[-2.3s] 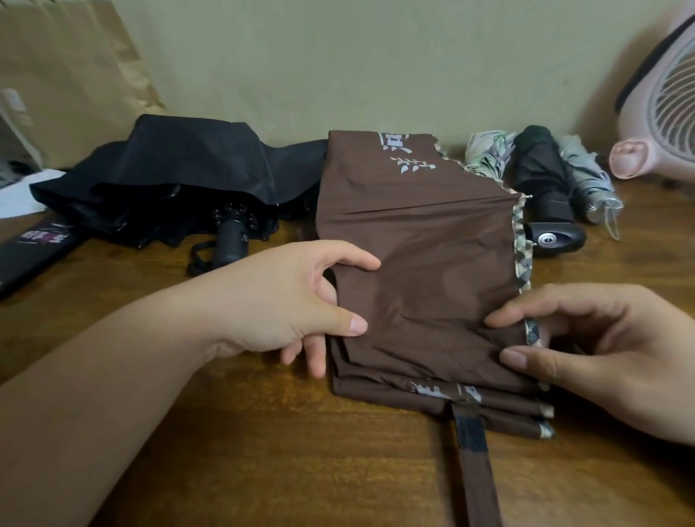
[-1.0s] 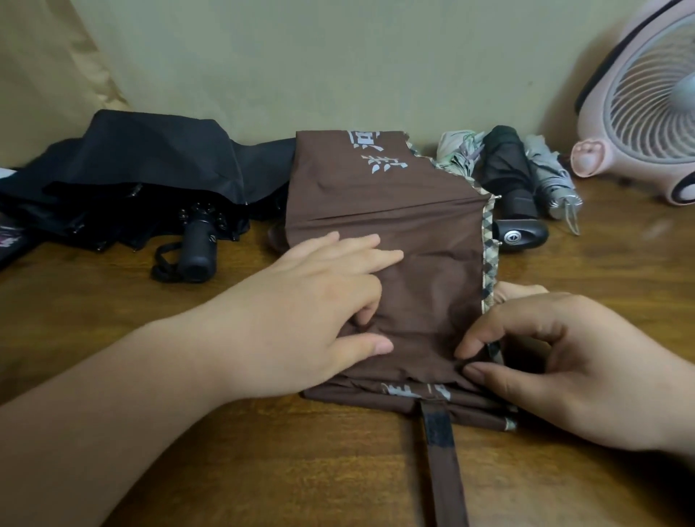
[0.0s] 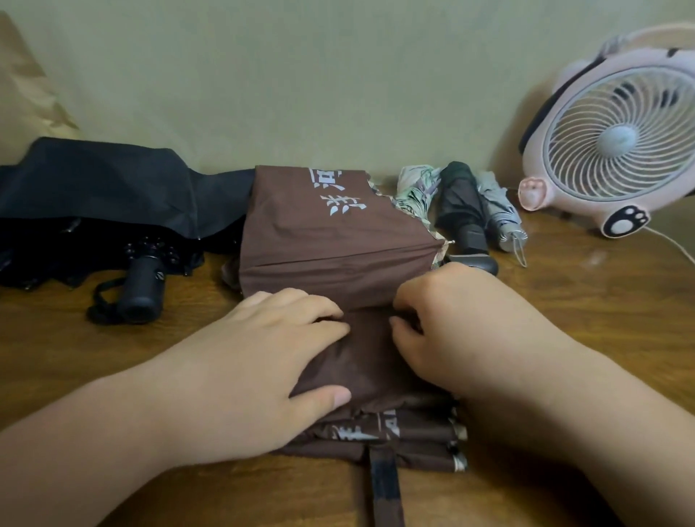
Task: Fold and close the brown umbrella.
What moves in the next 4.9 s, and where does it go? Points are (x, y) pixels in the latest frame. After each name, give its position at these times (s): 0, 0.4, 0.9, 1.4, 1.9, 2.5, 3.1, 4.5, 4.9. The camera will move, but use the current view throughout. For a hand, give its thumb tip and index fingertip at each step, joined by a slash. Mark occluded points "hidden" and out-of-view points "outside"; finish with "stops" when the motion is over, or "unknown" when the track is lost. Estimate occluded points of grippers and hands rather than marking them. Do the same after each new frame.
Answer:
brown folding umbrella: (353, 299) (352, 297) (341, 287) (336, 291) (342, 293) (334, 282) (338, 297) (347, 316) (344, 315)
left hand: (355, 384)/(365, 312) (352, 363)/(370, 319) (329, 355)/(360, 310) (337, 354)/(330, 344) (352, 360)/(362, 307) (343, 364)/(383, 328) (325, 376)/(367, 344) (304, 338)/(266, 242) (286, 320)/(269, 249)
right hand: (386, 309)/(412, 315) (380, 323)/(379, 298) (333, 342)/(343, 334) (374, 380)/(342, 301) (383, 163)/(396, 166) (342, 82)/(338, 98) (395, 278)/(412, 283) (424, 376)/(408, 353) (413, 367)/(395, 346)

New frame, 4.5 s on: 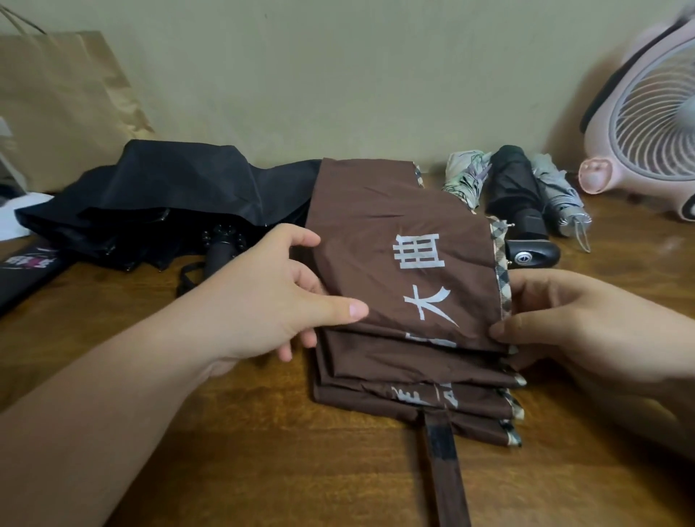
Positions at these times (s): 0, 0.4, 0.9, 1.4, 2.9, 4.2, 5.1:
brown folding umbrella: (410, 293) (406, 293) (411, 294) (404, 296) (404, 284) (396, 265) (397, 264)
left hand: (372, 312)/(331, 226) (351, 298)/(331, 233) (362, 313)/(337, 221) (369, 300)/(378, 285) (378, 290)/(344, 324) (428, 399)/(446, 327) (430, 387)/(443, 335)
right hand: (488, 352)/(471, 329) (476, 344)/(458, 323) (477, 357)/(454, 304) (476, 364)/(457, 302) (454, 323)/(438, 304) (449, 160)/(447, 152) (431, 133)/(416, 126)

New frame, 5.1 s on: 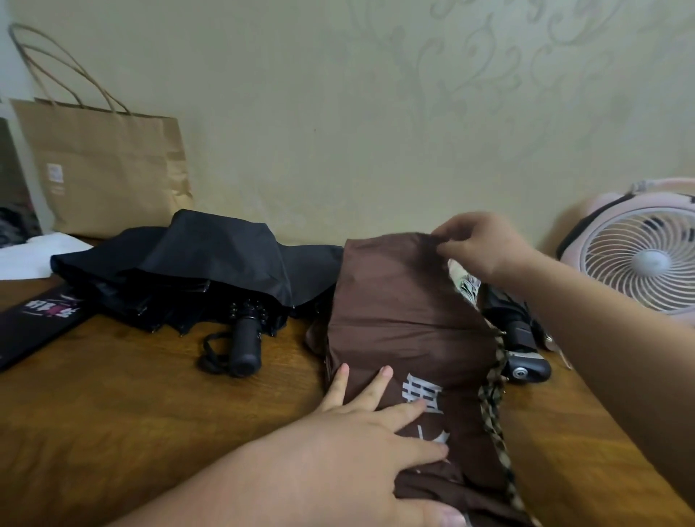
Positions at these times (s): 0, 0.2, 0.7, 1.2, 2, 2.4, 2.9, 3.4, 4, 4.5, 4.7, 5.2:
brown folding umbrella: (413, 364) (413, 372) (412, 392) (417, 403) (415, 405) (418, 405) (422, 401) (419, 393) (409, 400) (411, 401) (416, 403) (419, 403)
left hand: (447, 500)/(453, 442) (462, 508)/(460, 436) (441, 522)/(445, 443) (398, 361)/(360, 350) (368, 442)/(387, 365) (388, 426)/(370, 446) (412, 428)/(397, 408) (416, 431)/(466, 418) (388, 411)/(389, 397) (394, 444)/(397, 437) (388, 466)/(386, 454) (418, 475)/(378, 464)
right hand: (445, 250)/(434, 243) (486, 286)/(462, 263) (498, 461)/(463, 454) (477, 471)/(469, 477) (489, 481)/(496, 481) (496, 490)/(505, 492) (495, 498)/(501, 499) (463, 468)/(481, 472) (401, 370)/(404, 316) (390, 389)/(405, 313) (390, 433)/(400, 328) (417, 525)/(388, 340)

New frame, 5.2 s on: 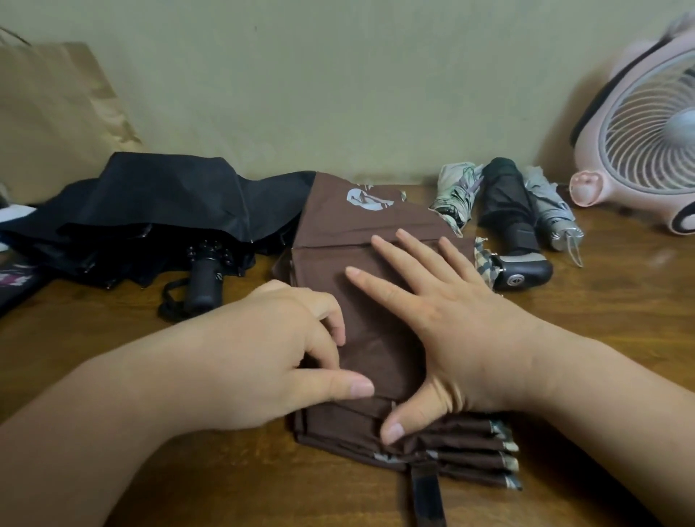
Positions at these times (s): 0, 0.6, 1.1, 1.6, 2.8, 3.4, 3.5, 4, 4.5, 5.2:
brown folding umbrella: (386, 321) (389, 314) (388, 309) (394, 311) (409, 323) (396, 332) (391, 331) (392, 329) (394, 334) (393, 336)
left hand: (375, 394)/(349, 388) (348, 289)/(332, 234) (335, 253)/(309, 196) (337, 221)/(294, 163) (381, 334)/(390, 342) (364, 342)/(368, 346) (363, 340)/(365, 344) (376, 324)/(379, 300) (330, 304)/(299, 290) (335, 345)/(333, 334)
right hand: (387, 442)/(350, 259) (399, 461)/(369, 251) (382, 443)/(374, 248) (436, 452)/(408, 251) (472, 316)/(496, 289) (450, 312)/(480, 294) (460, 317)/(474, 285) (456, 346)/(447, 301) (461, 342)/(451, 327) (464, 350)/(460, 348)

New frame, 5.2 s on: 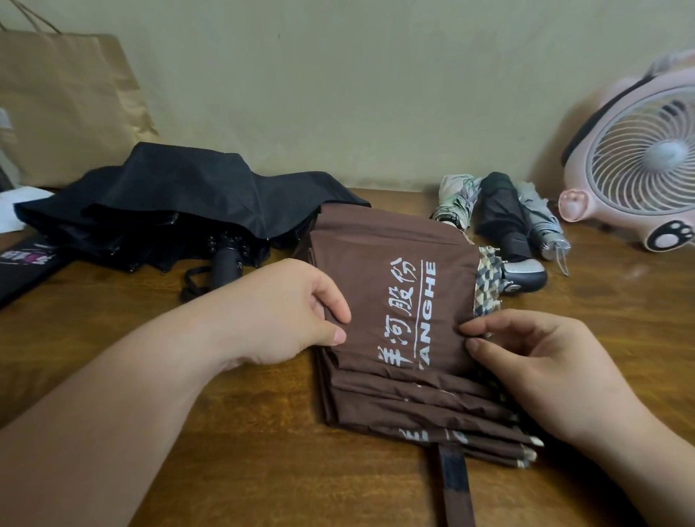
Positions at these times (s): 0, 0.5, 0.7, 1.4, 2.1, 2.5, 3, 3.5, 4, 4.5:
left hand: (351, 332)/(350, 322) (374, 321)/(346, 316) (398, 340)/(427, 263) (437, 333)/(427, 244) (456, 395)/(420, 274) (446, 365)/(398, 257) (344, 248)/(308, 231) (354, 206)/(350, 211) (370, 252)/(369, 238) (400, 286)/(368, 212)
right hand: (466, 341)/(464, 339) (455, 356)/(459, 351) (454, 356)/(454, 341) (472, 354)/(453, 331) (389, 302)/(377, 248) (415, 311)/(422, 272) (413, 311)/(424, 273) (411, 310)/(435, 271) (415, 316)/(447, 285) (417, 323)/(464, 296)

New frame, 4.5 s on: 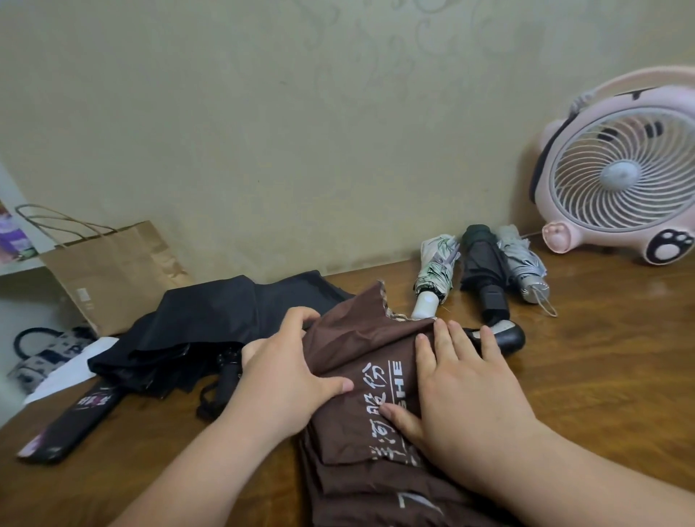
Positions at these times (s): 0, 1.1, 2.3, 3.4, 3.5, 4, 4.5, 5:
brown folding umbrella: (380, 407) (380, 414) (387, 444) (393, 442) (393, 444) (393, 449) (396, 452) (396, 444)
left hand: (360, 374)/(319, 316) (352, 373)/(312, 302) (310, 431)/(295, 403) (329, 399)/(321, 419) (326, 408)/(305, 441) (307, 377)/(299, 397) (291, 393)/(273, 412) (282, 390)/(293, 377)
right hand: (387, 404)/(442, 363) (356, 294)/(346, 264) (452, 396)/(435, 367) (449, 388)/(444, 366) (449, 388)/(446, 366) (454, 402)/(442, 383) (456, 400)/(442, 383) (462, 390)/(452, 377)

